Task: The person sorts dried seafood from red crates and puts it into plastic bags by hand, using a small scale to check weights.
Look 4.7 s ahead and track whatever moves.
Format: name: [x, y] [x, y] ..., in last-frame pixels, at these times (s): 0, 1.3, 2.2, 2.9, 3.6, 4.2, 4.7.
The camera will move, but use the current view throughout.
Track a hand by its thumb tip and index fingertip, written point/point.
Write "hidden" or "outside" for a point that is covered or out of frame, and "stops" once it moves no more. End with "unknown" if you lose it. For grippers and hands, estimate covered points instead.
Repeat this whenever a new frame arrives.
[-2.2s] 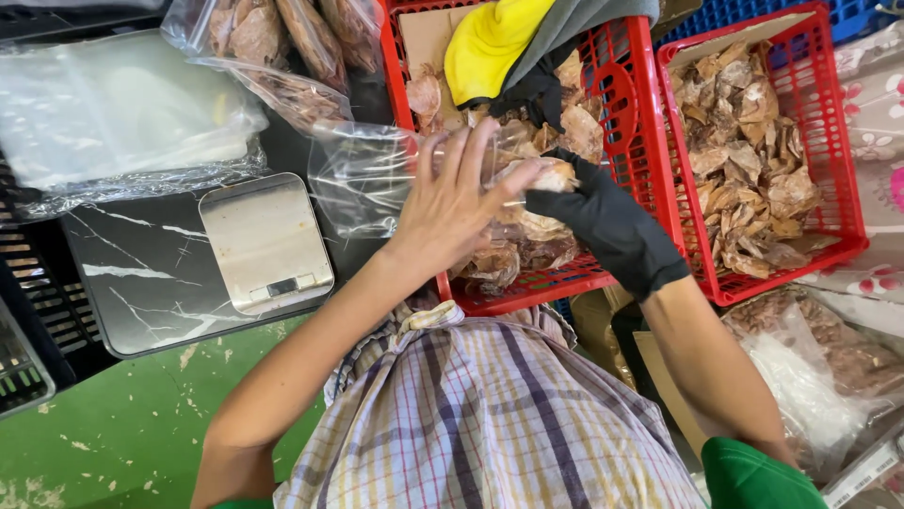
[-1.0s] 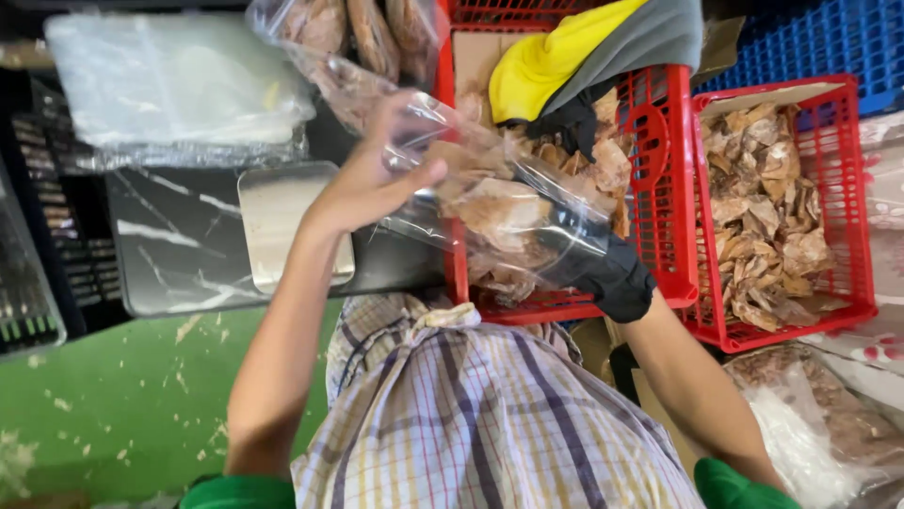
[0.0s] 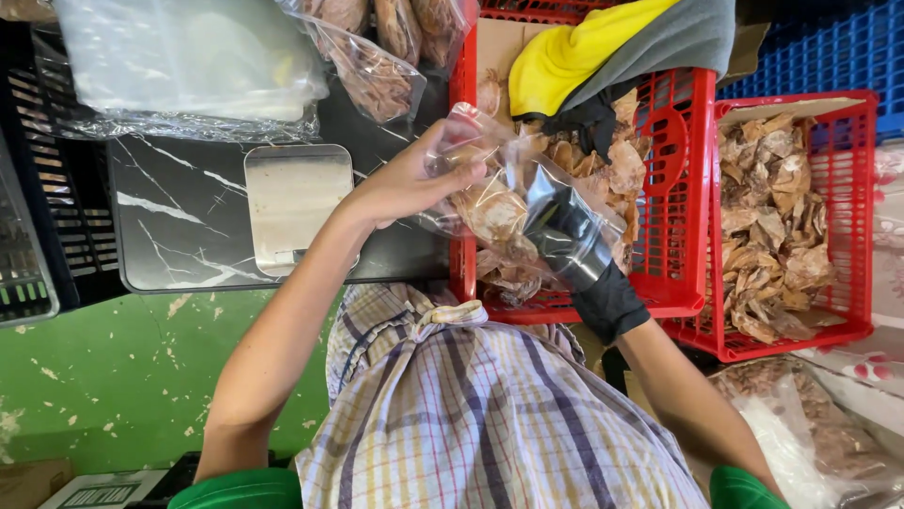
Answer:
clear plastic zip bag: [520, 198] [534, 207] [540, 209] [548, 223] [430, 219] [434, 230] [435, 236]
handful of dried squid: [489, 202] [497, 203] [506, 199] [513, 205] [412, 219] [414, 233] [414, 236]
left hand: [483, 164]/[478, 135] [502, 200]/[490, 123] [513, 233]/[501, 137] [505, 239]/[497, 133] [393, 241]/[372, 177] [393, 244]/[374, 185] [392, 250]/[376, 190]
right hand: [572, 239]/[562, 217] [554, 251]/[539, 228] [551, 258]/[531, 234] [542, 264]/[511, 230] [586, 198]/[606, 179] [606, 172]/[597, 133] [579, 200]/[590, 174]

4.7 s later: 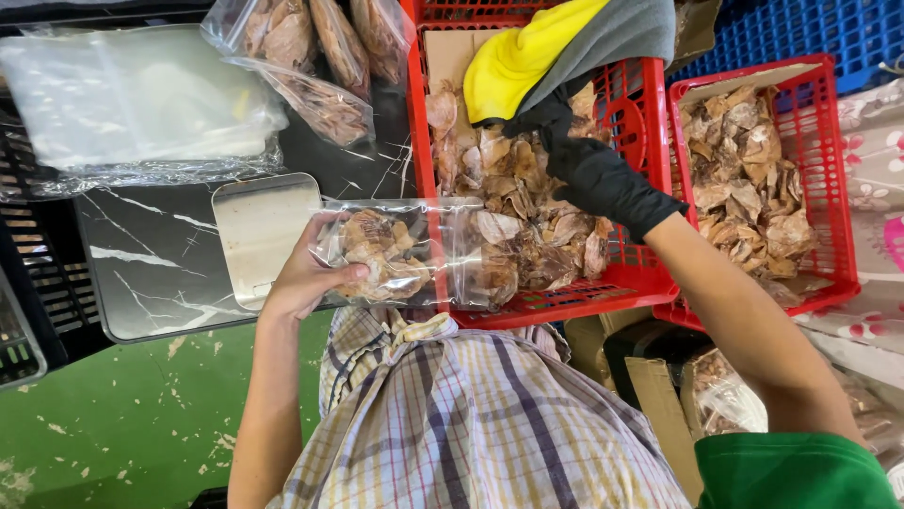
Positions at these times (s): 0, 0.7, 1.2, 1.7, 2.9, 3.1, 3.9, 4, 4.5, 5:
clear plastic zip bag: [403, 252] [401, 247] [399, 246] [397, 247] [402, 247] [408, 247] [427, 254] [429, 253] stops
handful of dried squid: [381, 254] [382, 251] [379, 250] [378, 252] [382, 251] [387, 247] [392, 253] [394, 254] [396, 254] [404, 259]
few pieces of dried squid: hidden [556, 193] [531, 192] hidden [517, 261] [503, 256] [467, 261] stops
left hand: [360, 272]/[338, 214] [363, 268]/[340, 211] [362, 268]/[338, 211] [360, 269]/[335, 213] [361, 268]/[334, 212] [362, 270]/[336, 212] [411, 266]/[339, 184] [418, 268]/[350, 178] [412, 269]/[340, 189] [416, 276]/[352, 197]
right hand: [546, 197]/[554, 170] [561, 194]/[562, 166] [552, 196]/[549, 155] [496, 237]/[493, 217] [544, 211]/[536, 208] [526, 224]/[521, 205] [478, 266]/[473, 235] [473, 262]/[468, 232] [490, 264]/[478, 229] [485, 273]/[476, 234]

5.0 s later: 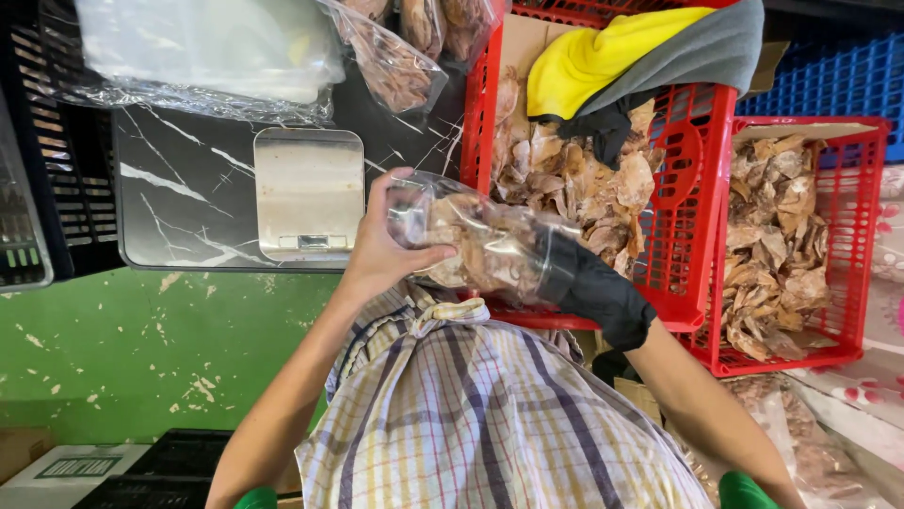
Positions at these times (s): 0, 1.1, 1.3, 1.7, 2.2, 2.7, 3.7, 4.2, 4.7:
clear plastic zip bag: [480, 238] [498, 251] [500, 251] [495, 245] [496, 221] [502, 228] [498, 226] [502, 236] [496, 236]
handful of dried squid: [452, 238] [450, 245] [452, 247] [447, 235] [458, 214] [464, 216] [457, 212] [456, 224] [448, 228]
few pieces of dried squid: [506, 252] [491, 259] [488, 260] [482, 248] [487, 223] [483, 225] [475, 225] [470, 233] [464, 234]
left hand: [461, 257]/[411, 165] [472, 287]/[434, 178] [470, 292]/[432, 178] [473, 283]/[413, 169] [453, 255]/[429, 207] [430, 226]/[422, 214] [442, 232]/[438, 201] [470, 266]/[452, 212] [457, 249]/[433, 196]
right hand: [525, 268]/[519, 227] [532, 250]/[525, 229] [557, 241]/[552, 225] [560, 246]/[554, 228] [570, 250]/[562, 229] [566, 254]/[557, 230] [556, 254]/[546, 227] [549, 252]/[538, 223] [547, 250]/[536, 219]

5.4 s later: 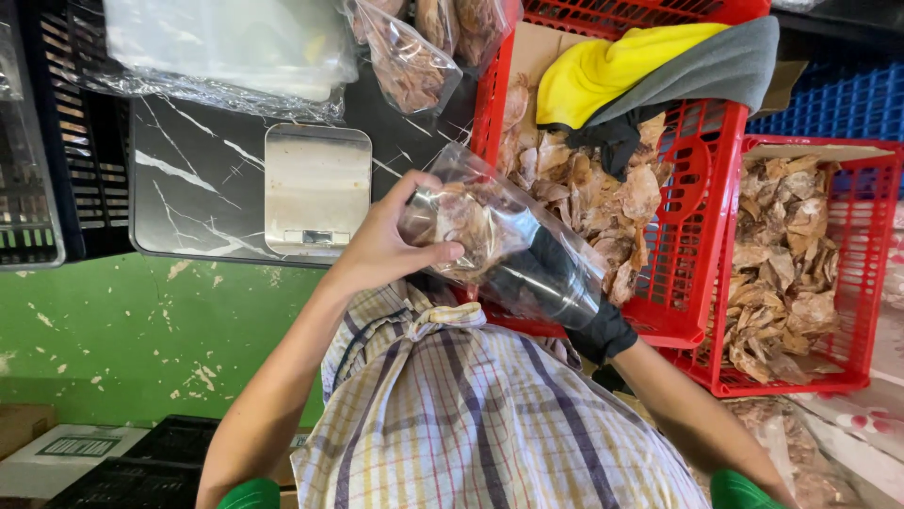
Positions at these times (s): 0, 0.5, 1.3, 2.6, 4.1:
clear plastic zip bag: [506, 238] [500, 239] [482, 238] [390, 201] [399, 209]
handful of dried squid: [459, 226] [458, 234] [441, 229] [347, 216] [357, 220]
few pieces of dried squid: [473, 233] [469, 242] [456, 228] hidden hidden
yellow and grey cloth: [654, 71] [654, 71] [654, 71] [654, 71] [700, 47]
loose black glove: [613, 137] [613, 137] [613, 137] [613, 137] [594, 67]
left hand: [464, 258]/[445, 192] [482, 284]/[456, 181] [409, 225]/[429, 167] [341, 216]/[330, 195] [346, 232]/[347, 193]
right hand: [557, 257]/[546, 222] [560, 259]/[548, 221] [557, 259]/[533, 194] [664, 193]/[679, 188] [579, 117]/[571, 130]

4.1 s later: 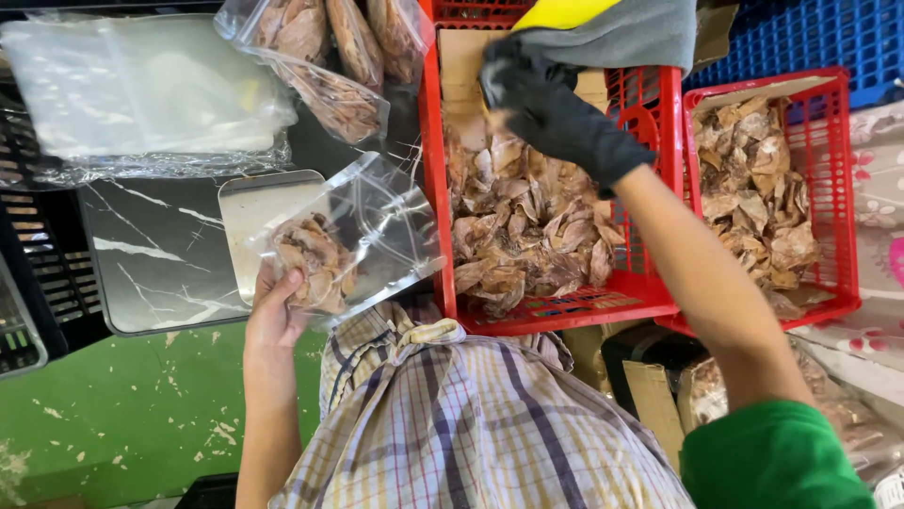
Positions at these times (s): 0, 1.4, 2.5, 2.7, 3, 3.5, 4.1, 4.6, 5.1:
clear plastic zip bag: [350, 243] [365, 239] [363, 244] [366, 245] [381, 244] [413, 254] [447, 268] [454, 267] [455, 275]
handful of dried squid: [311, 264] [326, 262] [330, 266] [331, 263] [359, 257] [396, 259] [413, 268] [434, 270] [434, 273]
pale flat dried squid pieces: hidden [637, 200] [587, 144] [586, 147] [622, 172] [530, 257] [510, 287] [517, 281] [519, 286]
yellow and grey cloth: [600, 25] [587, 48] stops
loose black glove: [508, 64] [542, 118] stops
left hand: [301, 279]/[297, 240] [317, 261]/[309, 245] [322, 261]/[312, 246] [328, 257]/[310, 223] [353, 268]/[318, 210] [383, 272]/[352, 198] [440, 283]/[365, 191] [445, 274]/[455, 249] [454, 276]/[458, 251]
right hand: [504, 117]/[500, 130] [618, 187]/[618, 183] [576, 146]/[598, 134] [578, 152]/[602, 133] [594, 170]/[621, 141] [516, 274]/[510, 230] [526, 283]/[514, 250] [538, 279]/[533, 248] [505, 296]/[498, 249]

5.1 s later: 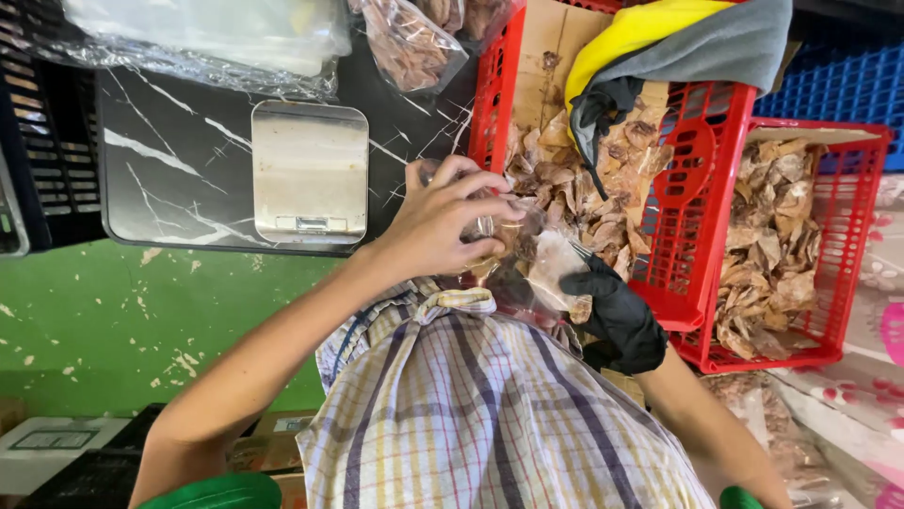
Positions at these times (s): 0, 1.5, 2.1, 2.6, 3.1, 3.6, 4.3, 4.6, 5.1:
clear plastic zip bag: [497, 247] [497, 234] [501, 238] [498, 234] [504, 239] [507, 227] [481, 254] stops
handful of dried squid: [480, 240] [450, 221] [456, 214] [455, 213] [457, 214] [453, 212] [425, 279] [422, 280] [421, 269]
pale flat dried squid pieces: [557, 273] [515, 250] [512, 240] [504, 248] [510, 246] [505, 231] [475, 257] stops
left hand: [500, 248]/[510, 223] [474, 233]/[438, 152] [498, 265]/[449, 144] [492, 264]/[437, 154] [499, 251]/[435, 161] [476, 237]/[440, 163] [490, 263]/[445, 259] [506, 257]/[453, 252] [485, 197]/[471, 233]
right hand: [543, 279]/[541, 231] [551, 255]/[528, 233] [557, 251]/[542, 237] [547, 249]/[536, 237] [535, 229]/[525, 217] [545, 232]/[535, 222] [507, 233]/[498, 228] [492, 269]/[482, 254] [518, 253]/[506, 241]

